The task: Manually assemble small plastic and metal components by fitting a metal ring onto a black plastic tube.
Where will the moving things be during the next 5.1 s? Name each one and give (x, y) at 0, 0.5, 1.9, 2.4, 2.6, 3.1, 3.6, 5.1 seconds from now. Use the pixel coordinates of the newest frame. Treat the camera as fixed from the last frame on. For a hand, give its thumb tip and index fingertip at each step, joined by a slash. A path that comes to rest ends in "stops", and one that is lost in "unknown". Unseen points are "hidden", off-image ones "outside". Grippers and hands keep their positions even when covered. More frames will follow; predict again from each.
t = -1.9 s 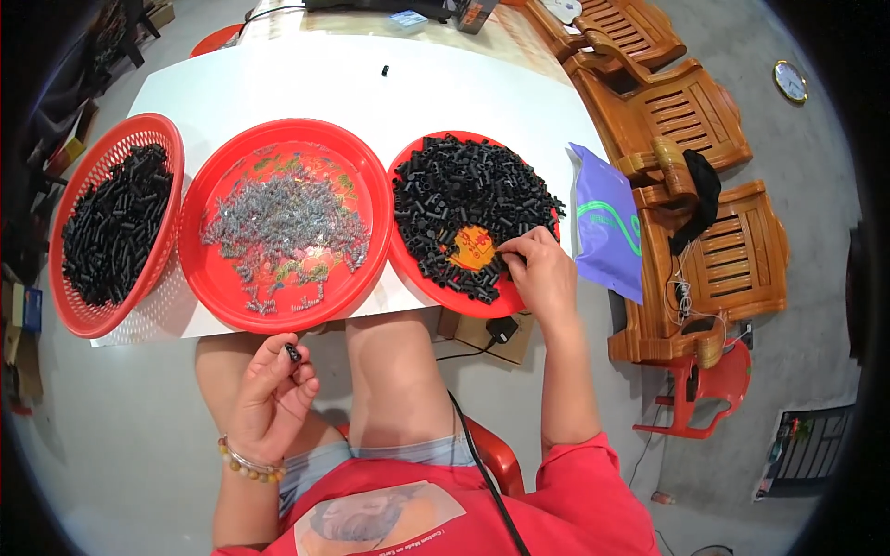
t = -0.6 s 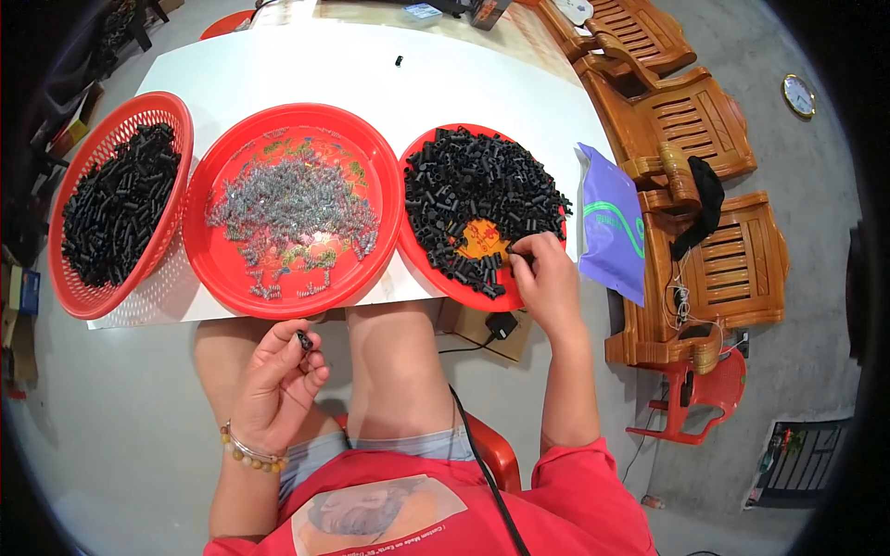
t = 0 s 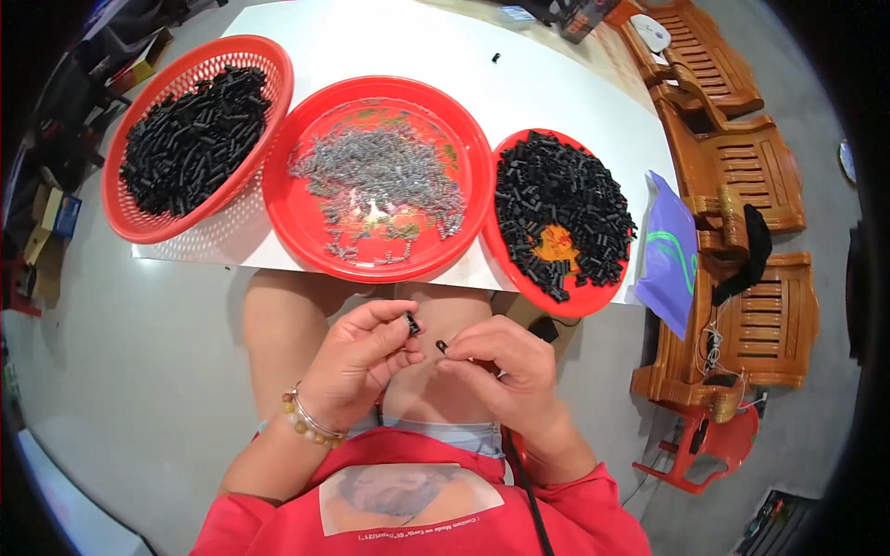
black plastic tube: (413, 324) (414, 337) (417, 366) (394, 345) hidden hidden hidden hidden
black plastic plunger insert: (442, 346) (418, 350) (414, 380) hidden hidden hidden hidden hidden
black plastic tube: hidden hidden hidden hidden hidden hidden (427, 324) (368, 313)
left hand: (394, 322)/(408, 304) (397, 336)/(413, 314) (416, 411)/(436, 332) (386, 357)/(403, 312) (267, 255)/(273, 221) (161, 182)/(158, 154) (416, 335)/(422, 313) (354, 308)/(362, 291)
right hand: (450, 360)/(458, 349) (420, 365)/(427, 356) (404, 380)/(420, 348) (400, 366)/(414, 338) (474, 319)/(485, 300) (573, 287)/(583, 286) (441, 337)/(443, 312) (392, 325)/(400, 317)

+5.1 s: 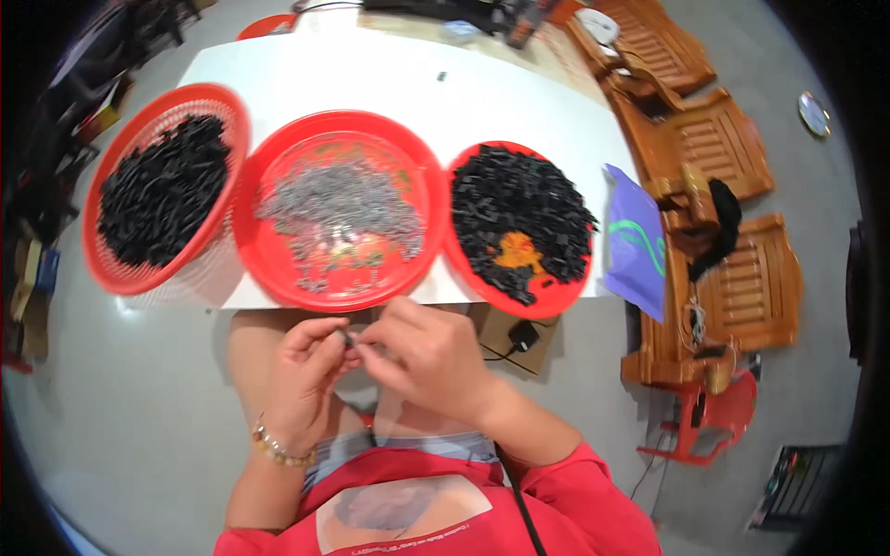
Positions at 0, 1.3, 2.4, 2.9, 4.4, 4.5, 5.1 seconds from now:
black plastic tube: (346, 339) (351, 341) (358, 339) (400, 345) (385, 363) (388, 364) (403, 384)
black plastic plunger insert: hidden hidden hidden (434, 361) (393, 378) (393, 383) (405, 398)
left hand: (333, 337)/(339, 319) (337, 340)/(350, 327) (344, 336)/(358, 326) (383, 343)/(393, 329) (376, 368)/(382, 348) (374, 364)/(385, 343) (396, 389)/(397, 329)
right hand: (370, 348)/(376, 340) (565, 269)/(567, 257) (542, 270)/(544, 268) (435, 375)/(449, 361) (381, 395)/(404, 382) (383, 399)/(401, 379) (399, 409)/(399, 363)

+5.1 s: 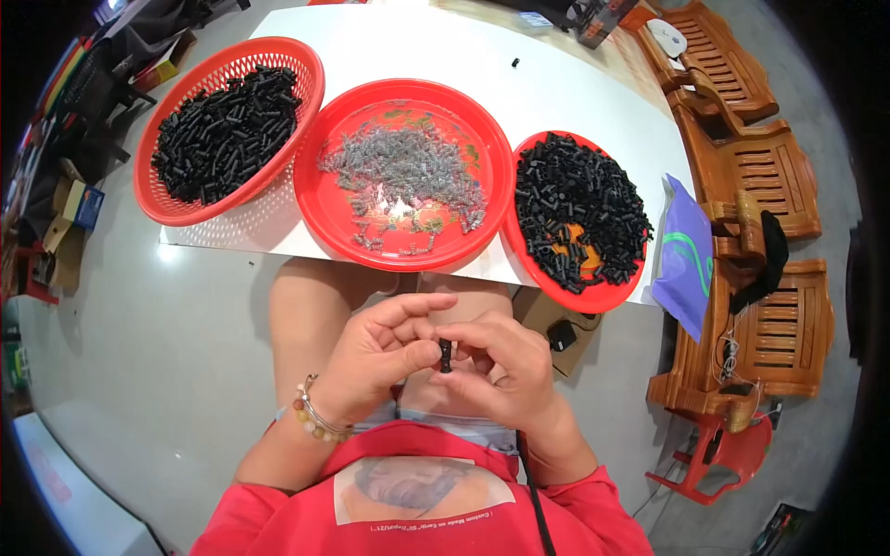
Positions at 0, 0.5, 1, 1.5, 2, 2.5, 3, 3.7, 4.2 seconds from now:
black plastic tube: (445, 350) (454, 341) (448, 347) (428, 334) hidden hidden hidden hidden hidden
black plastic tube: hidden hidden hidden hidden hidden hidden (431, 297) (391, 287) (403, 290)
small metal spring: hidden hidden hidden hidden hidden hidden hidden (439, 229) (413, 298)
left hand: (438, 354)/(447, 296) (446, 382)/(459, 310) (446, 381)/(454, 319) (423, 357)/(431, 290) (195, 166)/(195, 135) (261, 216)/(267, 192) (432, 307)/(438, 283) (378, 281)/(391, 269) (386, 282)/(402, 270)
right hand: (436, 375)/(446, 328) (438, 365)/(453, 326) (432, 364)/(448, 331) (428, 351)/(434, 309) (584, 264)/(588, 253) (589, 263)/(590, 258) (454, 311)/(453, 297) (453, 223)/(452, 217) (428, 304)/(428, 295)

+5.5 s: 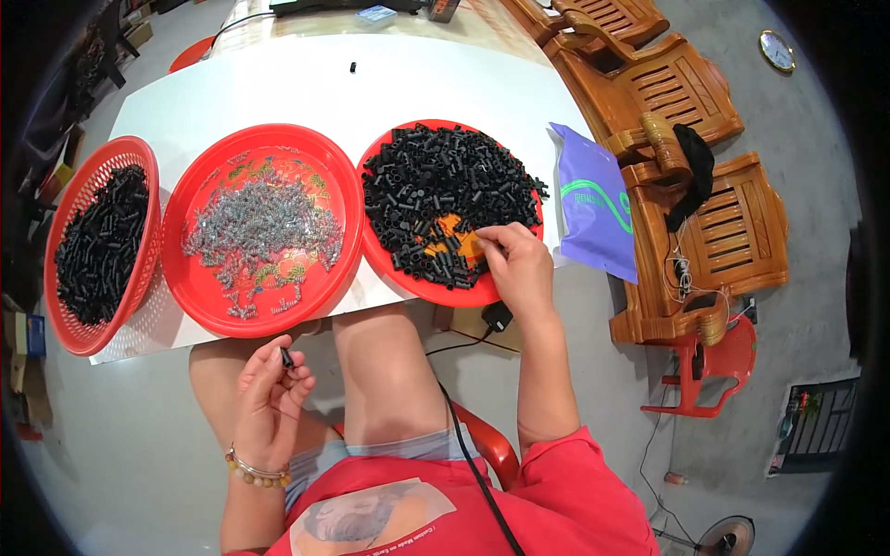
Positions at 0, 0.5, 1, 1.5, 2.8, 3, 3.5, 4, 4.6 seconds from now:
black plastic tube: (286, 357) (289, 357) (297, 357) (290, 361) (327, 388) (328, 390) (324, 395) (329, 407) (322, 411)
black plastic plunger insert: hidden hidden hidden hidden (341, 399) (342, 402) (335, 408) (338, 418) (327, 429)
left hand: (271, 352)/(284, 338) (274, 352)/(287, 340) (279, 353)/(291, 338) (273, 356)/(286, 342) (302, 387)/(314, 370) (304, 389)/(314, 371) (304, 393)/(311, 372) (314, 402)/(320, 384) (315, 405)/(326, 379)
right hand: (486, 239)/(484, 234) (485, 236)/(483, 230) (480, 243)/(484, 242) (487, 237)/(486, 232) (344, 404)/(343, 391) (343, 410)/(347, 400) (335, 412)/(340, 407) (337, 421)/(340, 420) (327, 443)/(327, 396)

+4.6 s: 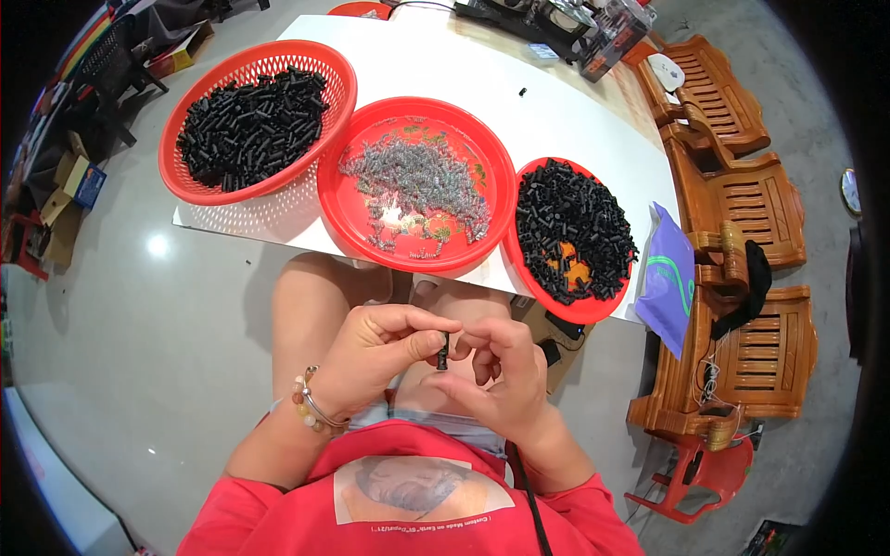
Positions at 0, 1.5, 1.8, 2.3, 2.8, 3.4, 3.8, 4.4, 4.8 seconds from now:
black plastic plunger insert: (441, 364) (426, 359) (430, 350) hidden hidden hidden hidden hidden hidden
black plastic tube: hidden hidden hidden hidden hidden hidden (416, 314) (408, 301) (402, 291)
left hand: (440, 339)/(457, 322) (424, 390)/(451, 324) (429, 380)/(456, 309) (292, 204)/(300, 176) (265, 152)/(269, 123) (458, 333)/(465, 329) (407, 311)/(426, 310) (405, 305)/(412, 305) (406, 307)/(412, 303)
right hand: (432, 378)/(460, 333) (424, 364)/(441, 340) (429, 356)/(446, 328) (507, 299)/(518, 272) (569, 272)/(571, 269) (476, 340)/(473, 325) (461, 275)/(463, 267) (448, 242)/(444, 235) (440, 247)/(438, 242)

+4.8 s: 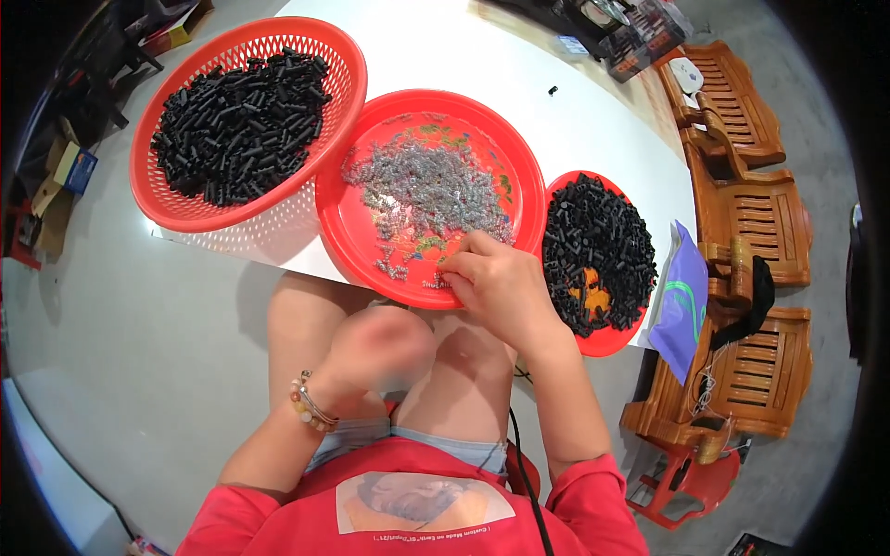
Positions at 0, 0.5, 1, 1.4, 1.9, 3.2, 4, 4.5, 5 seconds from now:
black plastic tube: (414, 326) (407, 313) (426, 337) (422, 349) (432, 350) (456, 375) (460, 397) (474, 392) (473, 401)
black plastic plunger insert: hidden hidden hidden hidden hidden (463, 392) (455, 413) (467, 408) (467, 412)
small metal spring: (439, 279) (437, 310) (436, 342) hidden hidden hidden hidden hidden hidden
left hand: (417, 339)/(423, 334) (391, 309)/(404, 304) (410, 329)/(421, 322) (405, 338)/(422, 339) (416, 340)/(431, 338) (440, 364)/(452, 360) (455, 387)/(463, 336) (463, 459)/(491, 359) (461, 440)/(493, 370)
right hand: (456, 272)/(454, 266) (453, 313)/(459, 303) (447, 354)/(456, 347) (542, 307)/(541, 300) (593, 288)/(592, 285) (463, 393)/(494, 383) (438, 421)/(456, 377) (442, 411)/(475, 378) (440, 413)/(474, 386)

